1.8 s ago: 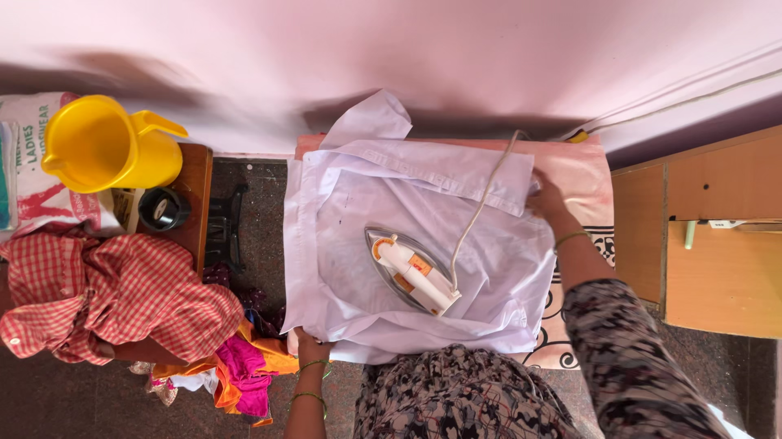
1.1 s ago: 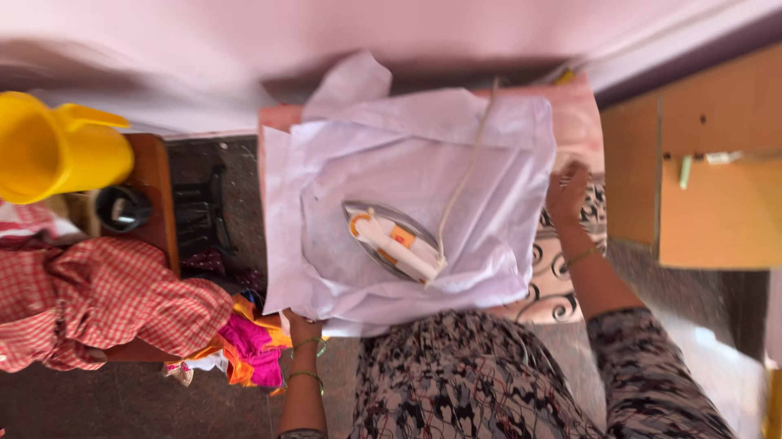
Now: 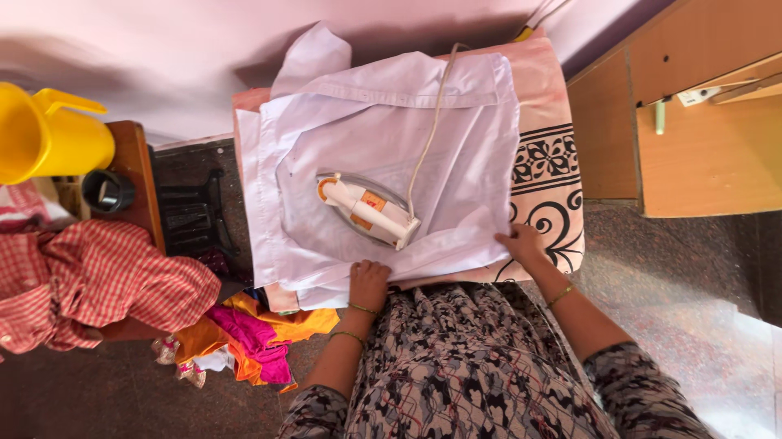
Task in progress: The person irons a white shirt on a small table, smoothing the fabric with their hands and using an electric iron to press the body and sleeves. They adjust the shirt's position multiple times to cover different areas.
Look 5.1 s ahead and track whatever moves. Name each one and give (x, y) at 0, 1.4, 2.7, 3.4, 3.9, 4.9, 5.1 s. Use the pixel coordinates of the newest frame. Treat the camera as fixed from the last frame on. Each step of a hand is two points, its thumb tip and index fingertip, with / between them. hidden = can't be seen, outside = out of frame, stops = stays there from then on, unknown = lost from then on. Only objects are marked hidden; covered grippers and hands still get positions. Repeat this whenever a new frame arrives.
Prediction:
white and orange electric iron: (368, 210) (368, 210) (435, 245) (470, 235) (434, 233) (414, 215) (450, 245)
white shirt: (381, 177) (383, 179) (348, 168) stops
left hand: (386, 278)/(389, 271) (417, 294)/(439, 284) (410, 299)/(422, 289) (372, 253)/(345, 211) (370, 266)/(334, 211) (369, 249)/(328, 199) (369, 260)/(342, 198)
right hand: (495, 236)/(505, 238) (395, 200)/(405, 167) (415, 271)/(433, 255) (450, 256)/(470, 244) (399, 247)/(424, 240) (385, 205)/(411, 220) (425, 240)/(446, 254)

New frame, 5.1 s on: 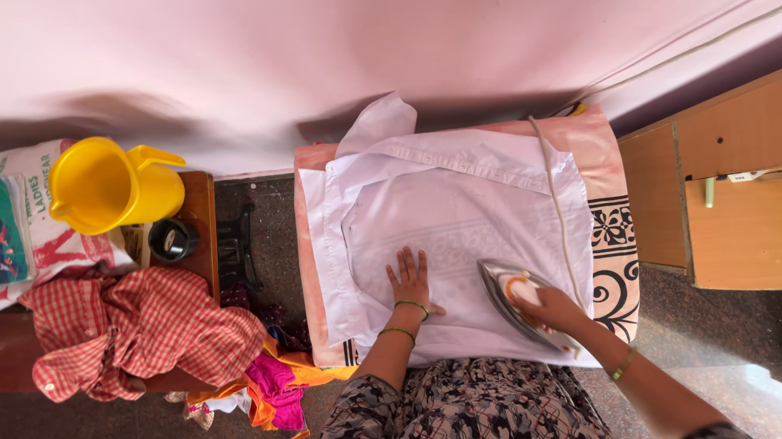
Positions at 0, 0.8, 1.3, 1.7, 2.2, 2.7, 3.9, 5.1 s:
white and orange electric iron: (527, 305) (447, 189) (488, 247) (521, 277) (493, 179) (513, 231) (550, 159) (580, 176)
right hand: (512, 302)/(531, 318) (432, 154)/(446, 180) (475, 228)/(492, 247) (512, 264)/(524, 276) (481, 145)/(499, 170) (502, 215)/(519, 226) (539, 127)/(555, 148) (570, 149)/(588, 162)

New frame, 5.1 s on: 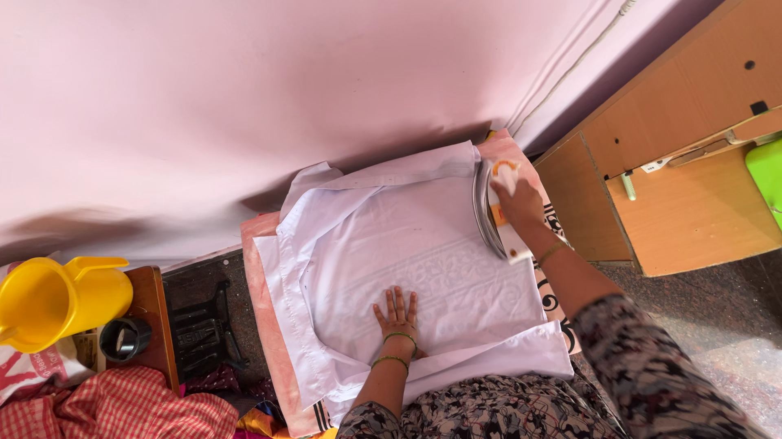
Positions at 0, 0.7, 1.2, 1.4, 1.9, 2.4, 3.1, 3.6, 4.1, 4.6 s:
white and orange electric iron: (502, 209) (513, 242) (483, 236) stops
white shirt: (409, 271) (409, 271) (409, 271) (410, 253) (413, 250) (412, 251) (407, 252) (403, 247) (395, 247) (401, 253)
left hand: (425, 361)/(411, 291) (419, 356)/(409, 286) (415, 354)/(403, 284) (415, 352)/(405, 282) (417, 350)/(407, 279) (417, 351)/(409, 281) (416, 351)/(407, 281) (427, 326)/(408, 277) (486, 346)/(491, 312) (512, 311)/(523, 286)
right hand: (492, 185)/(516, 193) (501, 219)/(523, 221) (539, 243)/(543, 241) (529, 290)/(545, 292) (526, 270)/(530, 270) (523, 264)/(530, 264) (534, 272)/(528, 254) (527, 288)/(540, 266) (513, 290)/(523, 293) (528, 297)/(538, 294)

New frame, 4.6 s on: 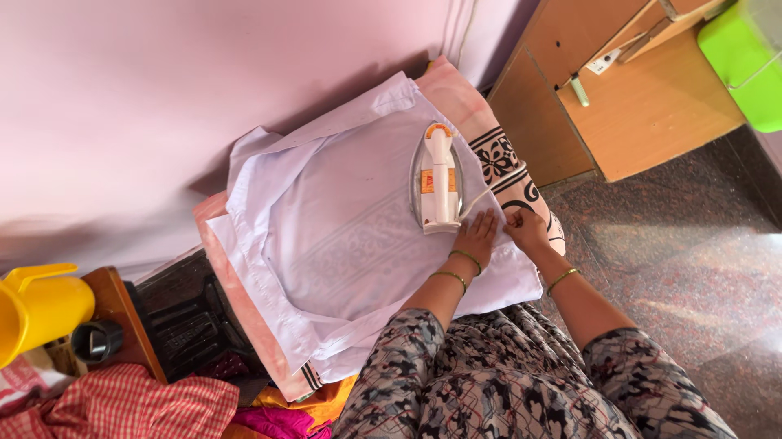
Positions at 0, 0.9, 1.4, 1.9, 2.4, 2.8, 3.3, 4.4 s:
white and orange electric iron: (437, 178) (437, 178) (440, 177) (477, 235) (521, 251) (451, 282) (488, 272) (367, 243)
white shirt: (369, 217) (364, 207) (371, 223) (376, 218) (386, 221) (374, 227) (348, 229) (348, 229)
left hand: (490, 243)/(496, 216) (475, 303)/(480, 301) (450, 306)/(448, 287) (464, 333)/(474, 333) (468, 349)/(478, 345) (458, 347)/(468, 335) (406, 386)/(405, 373) (416, 307)/(355, 299)
right hand: (502, 225)/(511, 219) (535, 280)/(523, 282) (437, 144)/(437, 158) (461, 234)/(478, 237) (515, 274)/(528, 271) (432, 301)/(455, 291) (471, 286)/(495, 268) (340, 258)/(362, 242)

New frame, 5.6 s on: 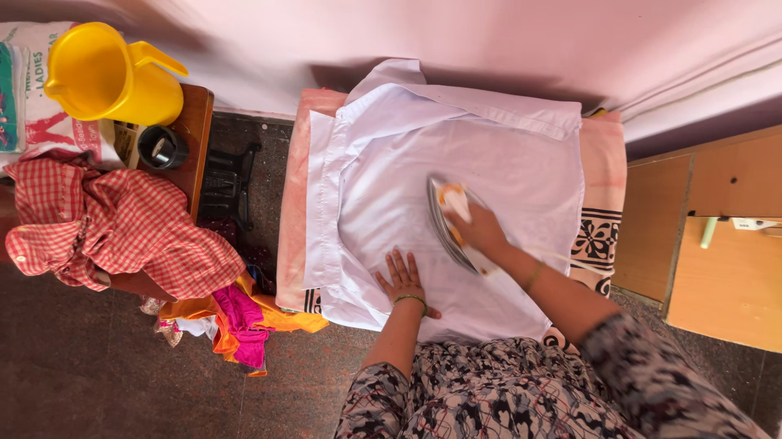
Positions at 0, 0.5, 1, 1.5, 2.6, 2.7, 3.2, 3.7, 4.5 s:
white and orange electric iron: (459, 222) (446, 175) (514, 278) (505, 220) (551, 293) (553, 293) (566, 221) (557, 168) (530, 206)
right hand: (447, 213)/(459, 215) (430, 153)/(444, 164) (504, 272)/(519, 276) (502, 206)/(515, 209) (548, 285)/(565, 283) (553, 287)/(568, 280) (570, 192)/(575, 212) (571, 133)/(570, 155) (529, 186)/(530, 194)

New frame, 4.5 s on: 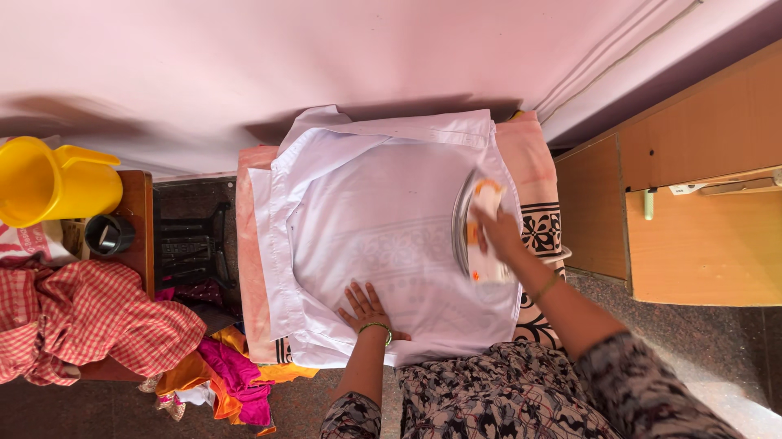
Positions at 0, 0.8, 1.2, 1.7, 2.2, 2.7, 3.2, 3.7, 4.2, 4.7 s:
white and orange electric iron: (483, 227) (498, 186) (498, 186) (498, 186) (498, 186) (497, 182) (530, 229) (528, 238) (537, 316) (508, 272)
right hand: (474, 209)/(478, 215) (515, 279)/(536, 272) (510, 253)/(519, 261) (523, 253)/(526, 248) (519, 212)/(535, 207) (491, 162)/(495, 176) (532, 209)/(532, 225) (531, 221)/(530, 231) (538, 312)/(545, 327) (508, 255)/(511, 262)

